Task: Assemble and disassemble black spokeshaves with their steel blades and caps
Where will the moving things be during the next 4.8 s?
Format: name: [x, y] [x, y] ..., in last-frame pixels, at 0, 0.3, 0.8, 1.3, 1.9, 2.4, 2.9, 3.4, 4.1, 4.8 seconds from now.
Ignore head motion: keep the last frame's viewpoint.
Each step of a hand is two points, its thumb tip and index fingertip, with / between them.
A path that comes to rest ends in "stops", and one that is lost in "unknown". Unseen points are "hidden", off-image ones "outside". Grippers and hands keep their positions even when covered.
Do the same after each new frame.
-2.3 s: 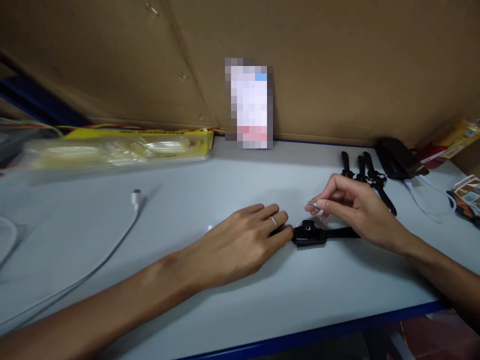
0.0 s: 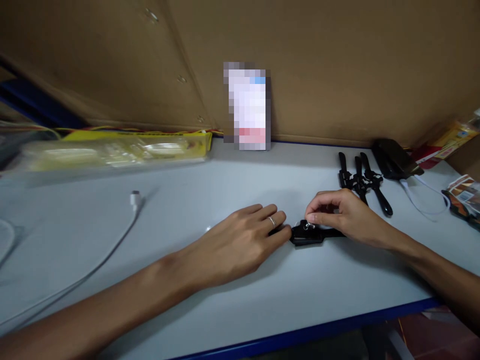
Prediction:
small silver thumbscrew: [308, 224] [309, 224] [308, 226] [307, 226] [306, 226] [305, 225] [305, 224] [308, 227] [309, 231] [309, 236]
left hand: [280, 233]/[280, 236] [280, 235]/[282, 236] [279, 233]/[281, 236] [276, 232]/[281, 237] [278, 234]/[282, 239] [278, 233]/[283, 239] [279, 234]/[282, 239] [278, 234]/[283, 238] [278, 235]/[283, 239] [289, 240]/[285, 236]
right hand: [306, 218]/[308, 224] [305, 220]/[308, 228] [305, 219]/[307, 226] [307, 220]/[307, 227] [309, 221]/[310, 233] [319, 228]/[308, 242] [316, 230]/[303, 244] [310, 231]/[298, 236] [300, 229]/[325, 243] [311, 232]/[306, 226]

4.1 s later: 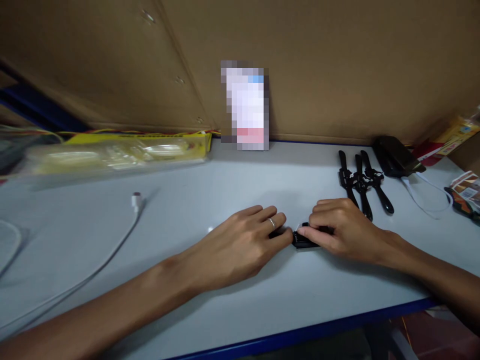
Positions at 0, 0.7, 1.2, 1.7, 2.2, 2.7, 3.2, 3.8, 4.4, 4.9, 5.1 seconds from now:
left hand: [277, 235]/[283, 238] [289, 240]/[285, 235] [285, 238]/[288, 234] [287, 238]/[290, 232] [288, 238]/[290, 234] [288, 235]/[292, 234] [287, 237]/[288, 236] stops
right hand: [300, 228]/[325, 242] [311, 231]/[306, 225] [311, 243]/[304, 242] [307, 229]/[309, 238] [306, 224]/[309, 231] [306, 222]/[309, 230] [311, 224]/[317, 235] [307, 224]/[313, 231] [308, 231]/[332, 251] [311, 229]/[333, 246] [307, 232]/[330, 250]

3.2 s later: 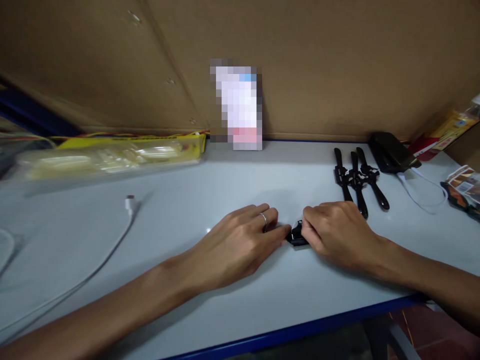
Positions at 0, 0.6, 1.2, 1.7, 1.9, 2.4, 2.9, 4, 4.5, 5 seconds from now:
left hand: [283, 235]/[284, 234] [283, 237]/[286, 233] [284, 236]/[283, 236] [283, 236]/[286, 233] [283, 236]/[285, 235] [284, 237]/[286, 233] [283, 237]/[286, 234] [284, 238]/[295, 222] [284, 237]/[283, 233] [281, 236]/[283, 232]
right hand: [306, 222]/[313, 233] [302, 222]/[308, 229] [303, 230]/[327, 248] [306, 227]/[329, 243] [302, 230]/[325, 248] [308, 227]/[317, 235] [303, 231]/[319, 246] [324, 233]/[306, 234] [324, 232]/[305, 232] [324, 234]/[306, 230]

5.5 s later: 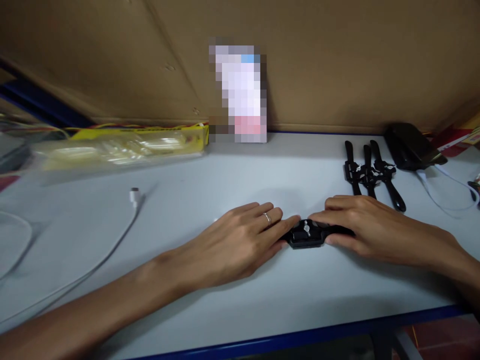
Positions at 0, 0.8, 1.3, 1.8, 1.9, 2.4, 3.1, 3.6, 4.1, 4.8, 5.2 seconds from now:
black spokeshave: [307, 234] [305, 236] [304, 236] [303, 235] [303, 235] [305, 234] [305, 234] [302, 237] [299, 249] [301, 249] [308, 249]
small silver thumbscrew: [307, 228] [305, 228] [305, 228] [304, 228] [304, 228] [304, 227] [304, 227] [305, 227] hidden hidden [309, 239]
left hand: [286, 239]/[298, 219] [285, 237]/[290, 227] [285, 236]/[290, 228] [285, 237]/[289, 227] [285, 237]/[290, 227] [287, 241]/[296, 220] [288, 242]/[294, 222] [290, 242]/[294, 224] [300, 261]/[293, 240] [301, 261]/[293, 242] [293, 259]/[298, 235]
right hand: [330, 235]/[314, 233] [333, 231]/[312, 233] [340, 232]/[301, 232] [347, 234]/[307, 238] [347, 235]/[306, 239] [335, 231]/[315, 230] [341, 229]/[316, 232] [307, 233]/[313, 230] [302, 233]/[308, 236] [302, 230]/[306, 238] [342, 245]/[329, 236]

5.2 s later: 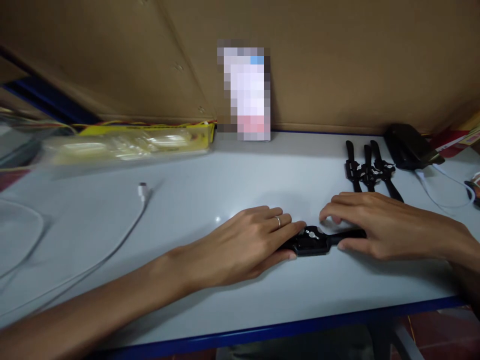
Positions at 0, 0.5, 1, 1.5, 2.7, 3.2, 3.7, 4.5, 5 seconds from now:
black spokeshave: [311, 242] [311, 240] [312, 239] [309, 239] [303, 244] [290, 190] [296, 196] [336, 172] [336, 172]
small silver thumbscrew: [311, 234] [311, 234] [311, 234] [311, 231] hidden [288, 183] [296, 189] hidden hidden
left hand: [296, 251]/[301, 229] [297, 247]/[301, 230] [297, 246]/[301, 232] [299, 248]/[299, 233] [302, 253]/[296, 233] [276, 207]/[266, 202] [267, 193]/[278, 189] [273, 204]/[281, 204] [274, 205]/[281, 204]
right hand: [343, 239]/[331, 231] [338, 234]/[317, 232] [338, 236]/[318, 234] [315, 236]/[324, 229] [302, 237]/[315, 240] [329, 189]/[338, 204] [321, 204]/[325, 204] [377, 156]/[384, 165] [386, 186]/[389, 178]

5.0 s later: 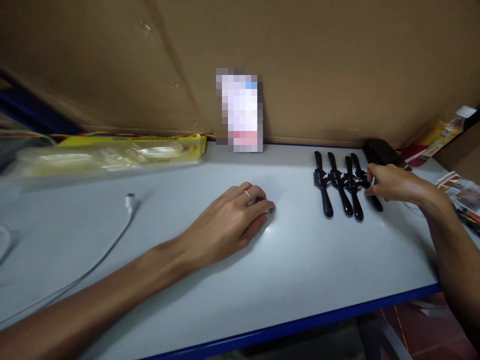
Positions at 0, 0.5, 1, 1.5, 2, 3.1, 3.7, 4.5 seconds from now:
black spokeshave: [322, 180] [322, 180] [322, 180] [322, 180] [322, 180] [319, 179] [299, 170] [301, 172]
black spokeshave: [366, 180] [366, 171] [325, 181] [293, 241] [291, 242] [292, 243] [290, 243] [296, 236]
black spokeshave: [337, 179] [337, 179] [337, 179] [337, 179] [337, 179] [328, 171] [310, 165] [311, 167]
black spokeshave: [351, 184] [351, 184] [351, 184] [351, 184] [351, 184] [340, 171] [318, 161] [321, 163]
left hand: [265, 212]/[272, 211] [265, 212]/[272, 212] [267, 211]/[281, 190] [278, 227]/[277, 223] [279, 226]/[275, 225] [278, 227]/[275, 226] [279, 226]/[277, 224] [276, 238]/[275, 236]
right hand: [367, 192]/[369, 185] [367, 180]/[372, 183] [343, 201]/[360, 196] [319, 262]/[338, 255] [318, 182]/[327, 163] [314, 190]/[319, 168] [305, 185]/[295, 162] [319, 190]/[319, 191]

